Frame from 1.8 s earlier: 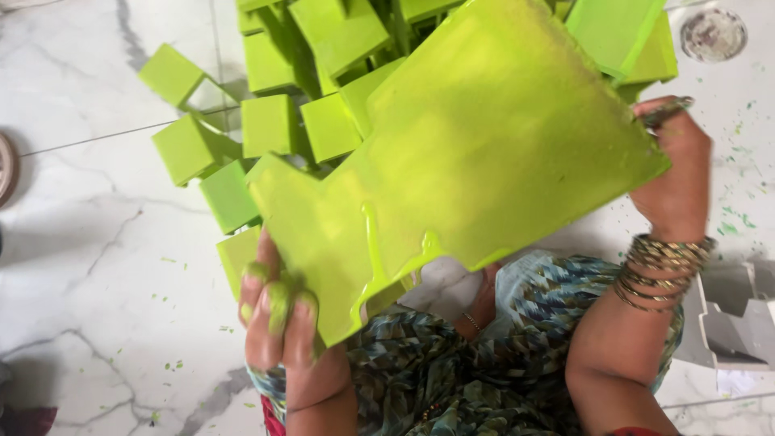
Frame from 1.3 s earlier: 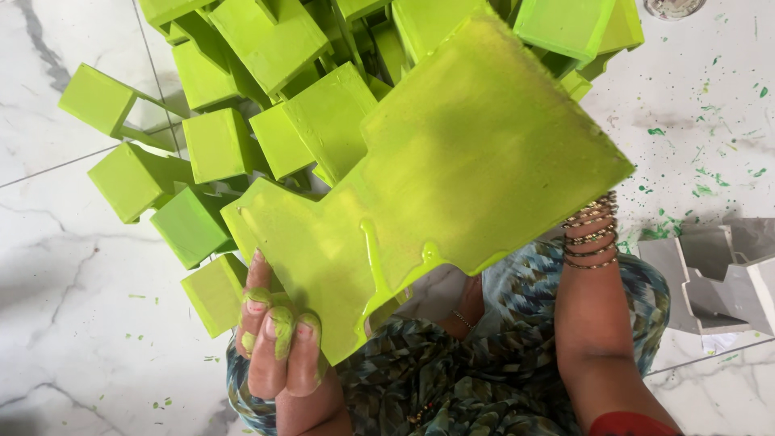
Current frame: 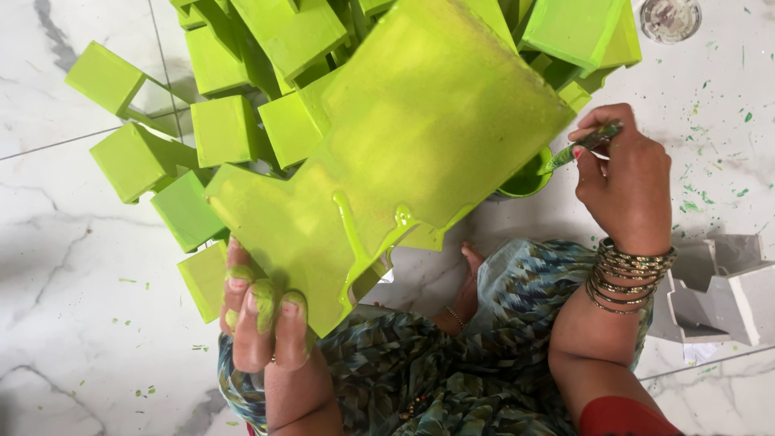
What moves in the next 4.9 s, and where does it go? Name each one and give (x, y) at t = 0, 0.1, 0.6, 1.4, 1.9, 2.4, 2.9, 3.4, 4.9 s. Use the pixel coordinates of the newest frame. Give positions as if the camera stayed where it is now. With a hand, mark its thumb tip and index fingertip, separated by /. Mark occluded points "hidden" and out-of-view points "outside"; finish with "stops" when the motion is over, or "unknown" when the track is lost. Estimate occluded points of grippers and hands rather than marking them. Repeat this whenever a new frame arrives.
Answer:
large lime-green wooden holder with paint drips: (394, 163) (396, 160) (383, 126) (378, 132) (397, 137) (409, 142) (418, 147) (415, 151) (416, 140)
paint-stained paintbrush: (569, 153) (574, 145) (612, 152) (695, 168) (587, 282) (558, 322) (574, 323) (561, 339) (600, 345)
left hand: (301, 271)/(282, 294) (299, 275)/(287, 290) (302, 243)/(302, 248) (348, 243)/(313, 224) (346, 245)/(325, 237) (332, 243)/(336, 246) (337, 247)/(343, 249) (332, 249)/(324, 246) (349, 234)/(350, 238)
right hand: (584, 147)/(597, 127) (584, 144)/(600, 132) (623, 151)/(654, 133) (756, 234)/outside (638, 318)/(701, 301) (577, 367)/(663, 376) (583, 342)/(673, 363) (576, 358)/(684, 390) (694, 411)/(686, 365)

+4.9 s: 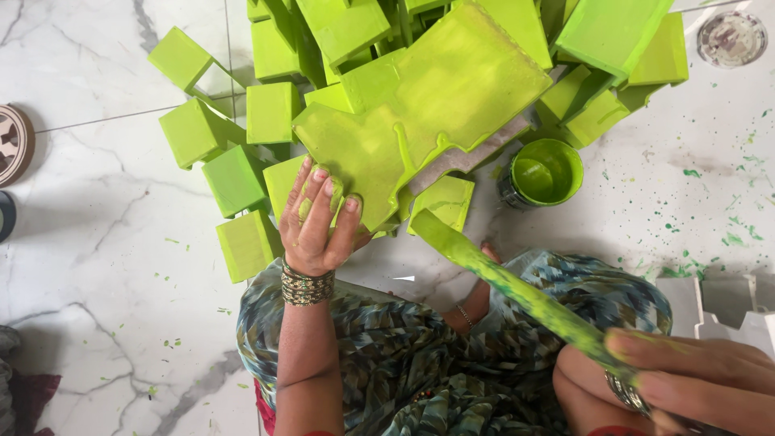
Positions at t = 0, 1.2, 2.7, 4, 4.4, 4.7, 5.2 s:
large lime-green wooden holder with paint drips: (421, 119) (398, 109) (343, 97) (394, 106) (372, 98) (338, 90) (316, 79)
paint-stained paintbrush: (569, 327) (583, 276) (506, 213) (504, 255) (501, 287) (566, 255) (553, 155)
left hand: (353, 197)/(352, 199) (342, 188)/(340, 187) (301, 180)/(303, 175) (334, 190)/(331, 190) (325, 188)/(316, 181) (311, 188)/(291, 169) (287, 165)/(280, 157)
right hand: (650, 398)/(644, 351) (640, 317)/(667, 302) (538, 250)/(570, 224) (529, 297)/(584, 295) (538, 333)/(565, 300) (659, 322)/(675, 287) (662, 236)/(635, 200)

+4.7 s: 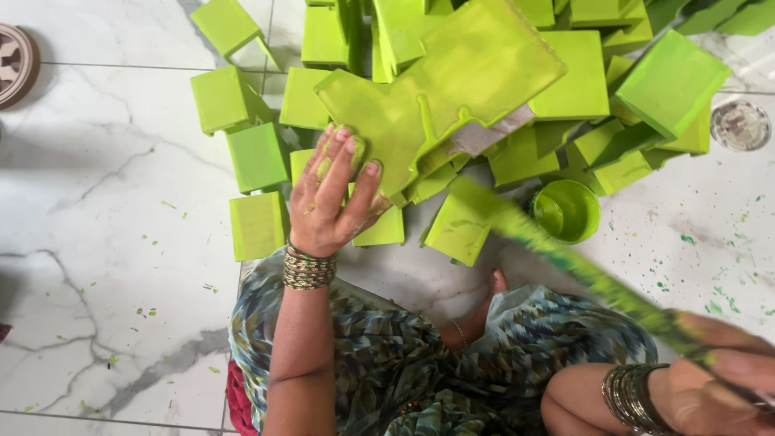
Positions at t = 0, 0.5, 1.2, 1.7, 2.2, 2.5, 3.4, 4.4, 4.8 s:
large lime-green wooden holder with paint drips: (441, 97) (422, 81) (472, 104) (464, 101) (467, 105) (466, 105) (457, 102) (469, 108) (457, 102)
paint-stained paintbrush: (618, 297) (613, 198) (616, 240) (645, 229) (577, 243) (614, 265) (603, 278) (611, 261) (622, 291)
left hand: (386, 185)/(376, 164) (364, 158)/(367, 149) (395, 182)/(400, 184) (394, 174)/(397, 176) (397, 176)/(401, 180) (392, 178)/(402, 179) (388, 175)/(395, 174) (390, 184)/(400, 188) (390, 177)/(394, 174)
right hand: (708, 376)/(727, 347) (716, 296)/(688, 256) (650, 273)/(698, 267) (653, 287)/(701, 288) (587, 287)/(646, 295) (621, 309)/(678, 312) (649, 354)/(654, 339) (629, 307)/(688, 319) (686, 368)/(674, 342)

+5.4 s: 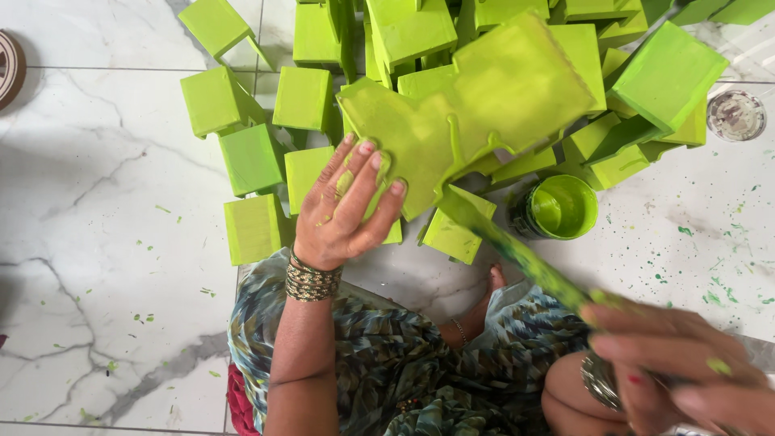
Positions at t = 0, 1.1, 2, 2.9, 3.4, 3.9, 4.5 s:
large lime-green wooden holder with paint drips: (467, 109) (403, 91) (312, 131) (332, 134) (328, 129) stops
paint-stained paintbrush: (575, 297) (566, 305) (441, 254) (455, 265) (494, 295) (522, 210) (479, 209)
left hand: (391, 181)/(397, 184) (344, 188)/(338, 158) (286, 227)/(249, 200) (286, 202)/(290, 197) (284, 202)/(286, 192) (284, 202)/(281, 196) (289, 198)/(284, 197)
right hand: (641, 369)/(644, 348) (655, 364)/(645, 354) (453, 294)/(506, 313) (475, 306)/(526, 325) (539, 364)/(574, 361) (580, 276)/(587, 249) (480, 218)/(526, 213)

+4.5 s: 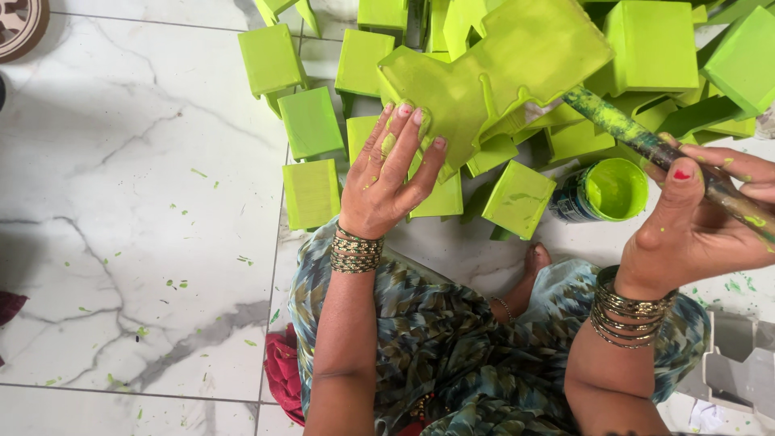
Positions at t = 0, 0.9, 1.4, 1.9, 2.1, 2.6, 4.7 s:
large lime-green wooden holder with paint drips: (494, 73) (491, 71) (489, 73) (489, 75) (499, 79) (499, 80) (516, 82)
paint-stained paintbrush: (664, 155) (682, 188) (634, 177) (681, 214) (687, 188) (668, 169) hidden
left hand: (428, 146)/(438, 141) (416, 150)/(435, 138) (416, 145)/(434, 138) (417, 153)/(428, 143) (419, 155)/(438, 145) (427, 148)/(437, 144) (438, 153)/(455, 144)
right hand: (682, 159)/(711, 161) (702, 247)/(725, 241) (653, 212)/(702, 217) (753, 305)/(751, 302) (730, 258)/(753, 269) (691, 202)/(729, 213) unknown

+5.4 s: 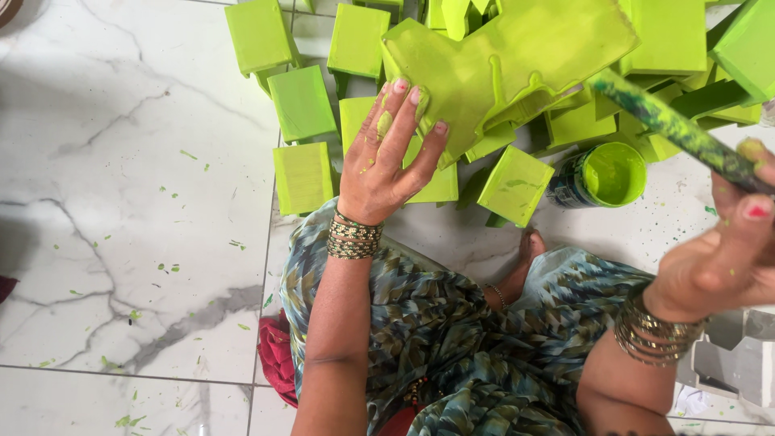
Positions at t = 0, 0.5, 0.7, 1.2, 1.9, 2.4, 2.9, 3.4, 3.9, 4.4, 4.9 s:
large lime-green wooden holder with paint drips: (506, 58) (496, 56) (499, 55) (503, 55) (503, 53) (506, 54) (499, 51) (501, 46) (512, 59) (501, 58) (489, 55)
paint-stained paintbrush: (696, 140) (714, 162) (671, 175) (667, 185) (672, 197) (703, 159) (666, 203) (705, 172) (649, 182) (675, 227) (631, 254)
right hand: (756, 203)/(760, 167) outside (770, 257)/(770, 224) outside (769, 288)/(759, 247) outside (761, 287)/(759, 257) outside (691, 228)/(725, 219) (722, 302)/(755, 287) (709, 326)/outside

